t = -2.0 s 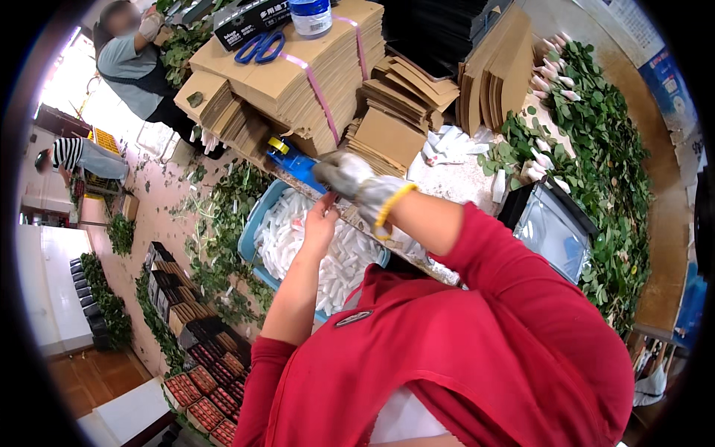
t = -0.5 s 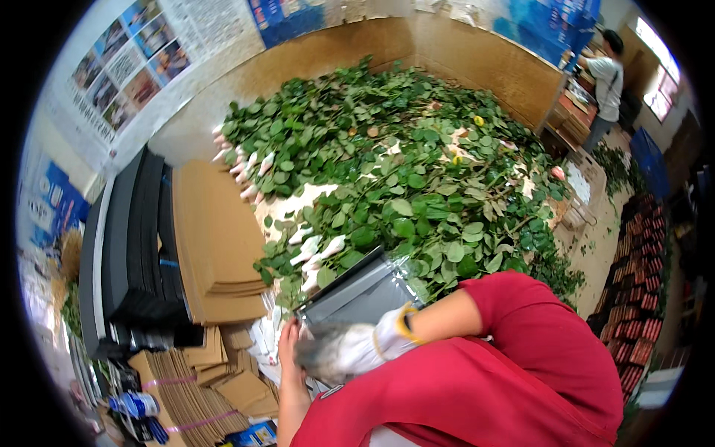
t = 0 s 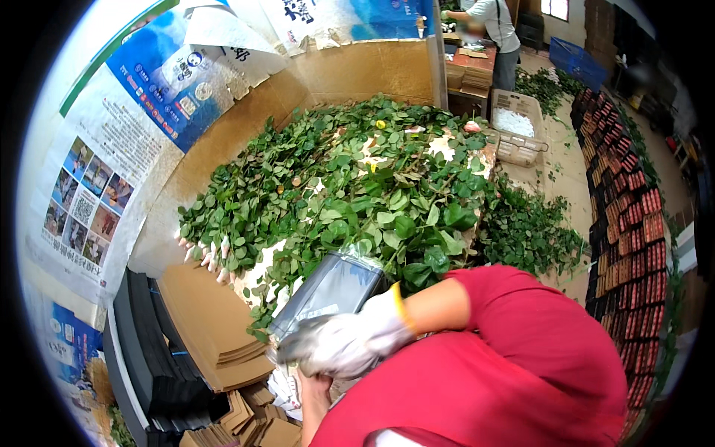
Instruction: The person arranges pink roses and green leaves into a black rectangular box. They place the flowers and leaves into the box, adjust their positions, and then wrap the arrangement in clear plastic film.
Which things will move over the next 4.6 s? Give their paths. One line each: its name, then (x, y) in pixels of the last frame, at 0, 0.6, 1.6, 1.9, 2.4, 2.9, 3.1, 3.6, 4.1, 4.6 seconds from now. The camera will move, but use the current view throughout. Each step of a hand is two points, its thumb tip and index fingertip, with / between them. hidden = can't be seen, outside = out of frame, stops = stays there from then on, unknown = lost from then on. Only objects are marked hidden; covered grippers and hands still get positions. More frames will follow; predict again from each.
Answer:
rose bouquet in black wrapper: (330, 291) (463, 227) (638, 400) hidden hidden outside outside hidden hidden hidden
left hand: (311, 348)/(318, 341) (391, 305)/(393, 285) (635, 353)/(631, 344) unknown
right hand: (330, 370)/(309, 366) (455, 213)/(436, 218) unknown

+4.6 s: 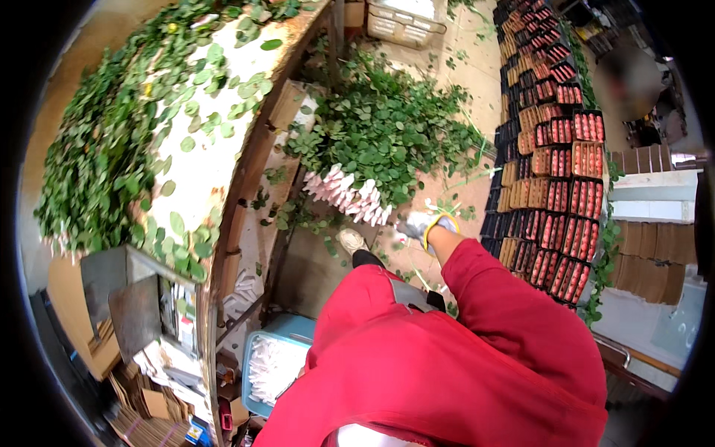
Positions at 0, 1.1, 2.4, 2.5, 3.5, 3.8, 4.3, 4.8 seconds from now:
large bundle of netted roses with green strap: (374, 136) (372, 149) (508, 73) (510, 69) (470, 127) (492, 122) (524, 34) hidden
left hand: (325, 361)/(317, 351) (345, 323)/(326, 309) (361, 279)/(356, 275) (362, 275)/(357, 271) (406, 227)/(402, 226) (383, 241)/(382, 242) (376, 189)/(349, 148) unknown
right hand: (399, 228)/(401, 225) (388, 168)/(392, 161) (558, 31)/(552, 33) (570, 26)/(561, 27) (517, 103)/(502, 93) (551, 82)/(537, 82) unknown

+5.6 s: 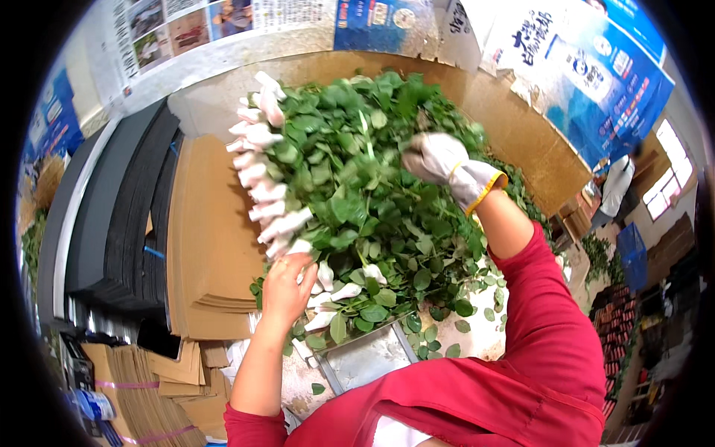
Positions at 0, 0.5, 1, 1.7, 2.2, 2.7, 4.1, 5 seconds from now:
large bundle of netted roses with green strap: (352, 168) (348, 171) (345, 173) (345, 164) (363, 142) (356, 168) stops
single pink rose with narrow netted bud: hidden hidden hidden hidden hidden hidden (412, 333) (410, 228)
left hand: (312, 268)/(309, 261) (336, 267)/(321, 266) (301, 239)/(292, 239) (303, 255)/(291, 224) (307, 223)/(306, 180) (281, 272)/(276, 243) (367, 363)/(351, 339) (281, 351)/(278, 339)
right hand: (410, 159)/(412, 157) (426, 198)/(426, 198) (418, 210)/(417, 185) (441, 198)/(430, 177) (373, 128)/(373, 126) (412, 160)/(407, 148) (418, 357)/(407, 324) (411, 230)/(397, 229)

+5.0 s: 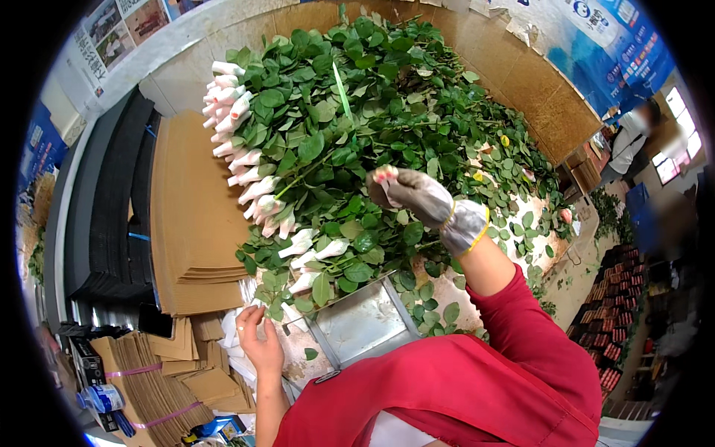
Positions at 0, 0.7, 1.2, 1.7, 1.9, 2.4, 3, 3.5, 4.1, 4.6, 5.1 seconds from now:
single pink rose with narrow netted bud: (387, 179) (355, 231) hidden hidden hidden hidden hidden hidden hidden hidden hidden
single pink rose in white net: (268, 206) (268, 206) (268, 206) (280, 275) (306, 308) (387, 346) (307, 333) (403, 293) (669, 165) (446, 170) (519, 142)
single pink rose in white net: hidden hidden hidden hidden hidden hidden hidden hidden (264, 238) (261, 290) (480, 136)
left hand: (267, 321)/(262, 309) (274, 328)/(270, 318) (251, 331)/(248, 327) (288, 317)/(276, 298) (326, 319)/(324, 280) (395, 347)/(389, 323) (329, 320)/(300, 303) (374, 340)/(370, 327) (268, 248)/(265, 241) (272, 297)/(259, 279) (315, 361)/(288, 326)
right hand: (387, 181)/(373, 180) (352, 233)/(361, 247) (316, 221)/(304, 213) (352, 271)/(333, 252) (376, 310)/(357, 292) (396, 310)/(372, 288) (352, 312)/(356, 305) (439, 258)/(433, 252) (682, 151)/(680, 136) (527, 174)/(523, 156) (497, 191)/(480, 163)

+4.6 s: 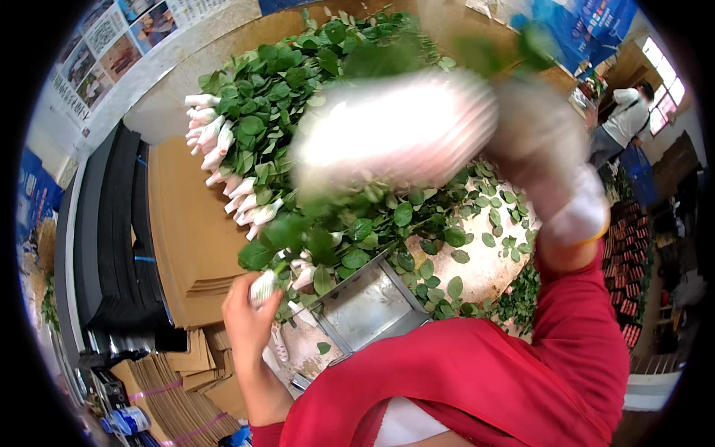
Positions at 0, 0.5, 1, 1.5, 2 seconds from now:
single pink rose in white net: (397, 132) (453, 88) (649, 65) hidden hidden
single pink rose in white net: (264, 288) (429, 98) (624, 77) hidden hidden
left hand: (275, 294)/(260, 278) (322, 348)/(289, 313) (310, 353)/(307, 334) (316, 386)/(302, 369) (295, 378)/(277, 373)
right hand: (487, 128)/(477, 110) (457, 146)/(436, 124) unknown

